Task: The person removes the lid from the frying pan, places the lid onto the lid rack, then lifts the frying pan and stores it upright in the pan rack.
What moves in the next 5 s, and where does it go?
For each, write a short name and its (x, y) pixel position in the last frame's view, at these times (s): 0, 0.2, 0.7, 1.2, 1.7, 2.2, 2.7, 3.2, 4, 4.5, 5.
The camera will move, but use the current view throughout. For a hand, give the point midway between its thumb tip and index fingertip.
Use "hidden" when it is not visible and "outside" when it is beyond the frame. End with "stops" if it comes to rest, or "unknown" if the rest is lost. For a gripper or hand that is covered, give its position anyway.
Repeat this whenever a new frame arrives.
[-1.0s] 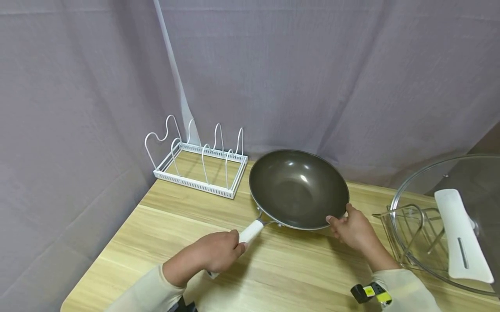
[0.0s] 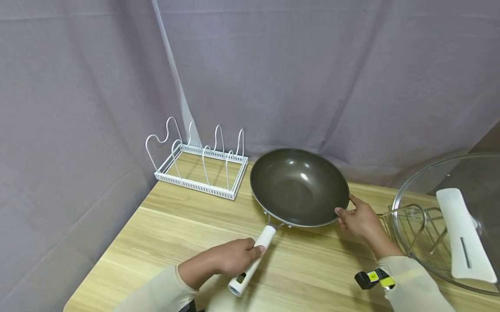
left hand: (267, 253) (272, 254) (282, 257) (292, 262) (297, 264) (297, 263) (292, 260) (291, 257) (287, 247) (285, 240) (285, 238)
right hand: (352, 201) (352, 200) (354, 197) (353, 194) (352, 193) (353, 197) (356, 203) (355, 213) (333, 236) (326, 247) (317, 256)

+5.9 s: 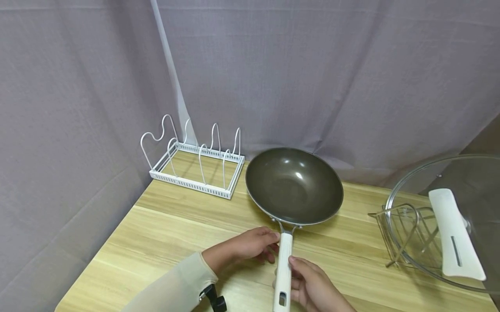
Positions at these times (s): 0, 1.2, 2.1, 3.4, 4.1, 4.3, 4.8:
left hand: (288, 238) (295, 243) stops
right hand: (290, 258) (280, 260) (279, 258) (278, 257) (277, 264) stops

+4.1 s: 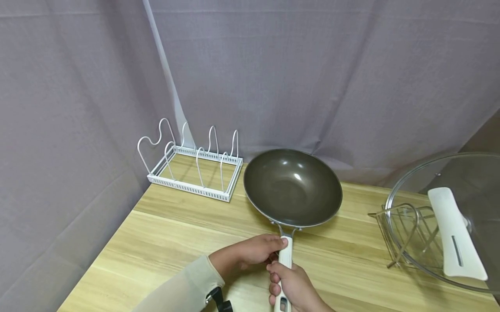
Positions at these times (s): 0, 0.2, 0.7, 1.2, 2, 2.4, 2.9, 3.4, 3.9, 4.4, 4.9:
white frying pan with dark interior: (293, 191) (293, 190) (293, 191) (292, 191) (292, 191) (291, 189) (292, 186) (293, 184) (292, 183) stops
left hand: (295, 248) (295, 247) (295, 246) (295, 246) (296, 245) (296, 244) (297, 242) (297, 240) (297, 239) stops

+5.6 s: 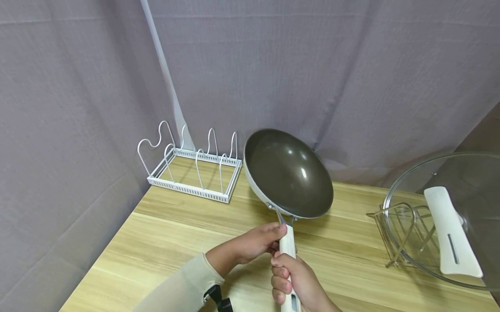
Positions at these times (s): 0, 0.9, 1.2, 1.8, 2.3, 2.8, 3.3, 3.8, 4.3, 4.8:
white frying pan with dark interior: (288, 176) (286, 174) (287, 172) (287, 171) (286, 170) (285, 167) stops
right hand: (281, 259) (284, 261) (285, 262) (286, 260) (286, 259) (289, 259) (290, 260) (291, 258) (290, 261) (287, 266)

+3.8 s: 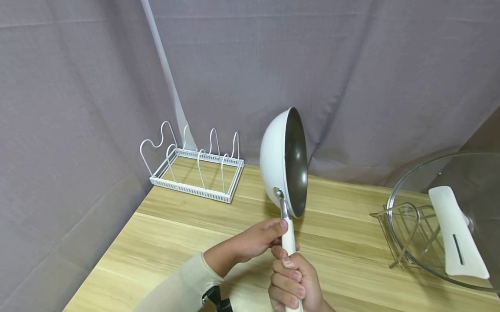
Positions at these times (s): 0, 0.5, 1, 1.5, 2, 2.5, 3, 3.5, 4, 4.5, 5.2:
white frying pan with dark interior: (284, 166) (285, 166) (285, 166) (287, 164) (285, 164) (283, 162) (283, 162) (282, 160) (280, 158) stops
left hand: (298, 228) (299, 230) (297, 232) (296, 232) (294, 230) (292, 228) (292, 227) (291, 225) (288, 223) (286, 222) (286, 220)

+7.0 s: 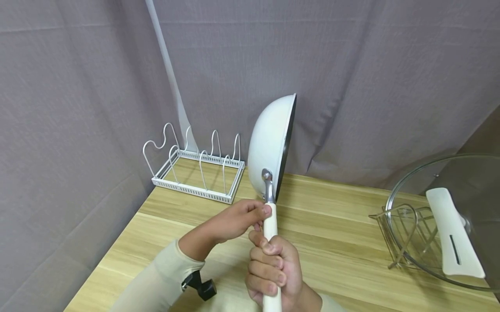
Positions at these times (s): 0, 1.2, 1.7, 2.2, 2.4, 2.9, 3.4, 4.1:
left hand: (278, 216) (274, 213) (272, 213) stops
right hand: (277, 248) (271, 245) stops

